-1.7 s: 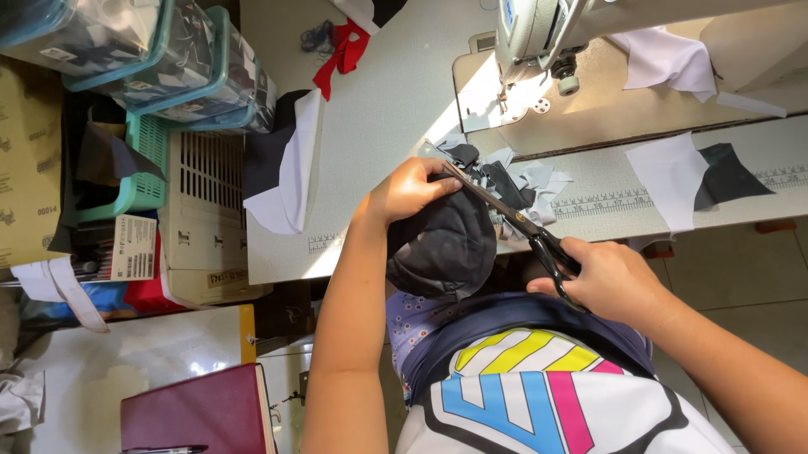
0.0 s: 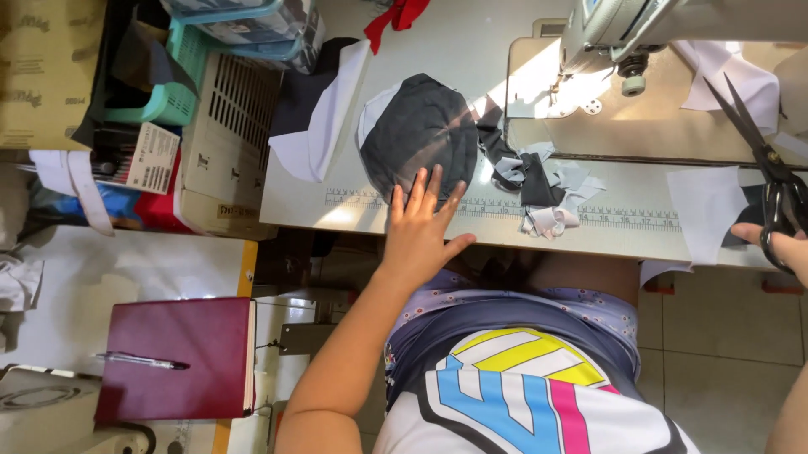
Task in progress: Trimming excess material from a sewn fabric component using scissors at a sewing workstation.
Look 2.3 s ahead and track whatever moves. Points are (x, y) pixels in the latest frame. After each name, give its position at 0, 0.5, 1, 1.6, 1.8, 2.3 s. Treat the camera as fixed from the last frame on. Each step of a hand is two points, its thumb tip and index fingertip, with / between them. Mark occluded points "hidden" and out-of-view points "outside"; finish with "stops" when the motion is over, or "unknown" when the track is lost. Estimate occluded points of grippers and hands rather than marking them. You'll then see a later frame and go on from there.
large black-handled scissors: hidden hidden (755, 148) (779, 149) stops
dark gray stitched fabric pad: (419, 139) (419, 155) (414, 174) (355, 171) (349, 174) (310, 197)
bunch of gray and black fabric scraps: (533, 179) (533, 179) (533, 179) (481, 124) (457, 153) outside
left hand: (473, 238)/(462, 184) (451, 249)/(454, 203) (402, 223)/(420, 194) (332, 191)/(328, 191) (323, 193)/(317, 192) (288, 223)/(283, 214)

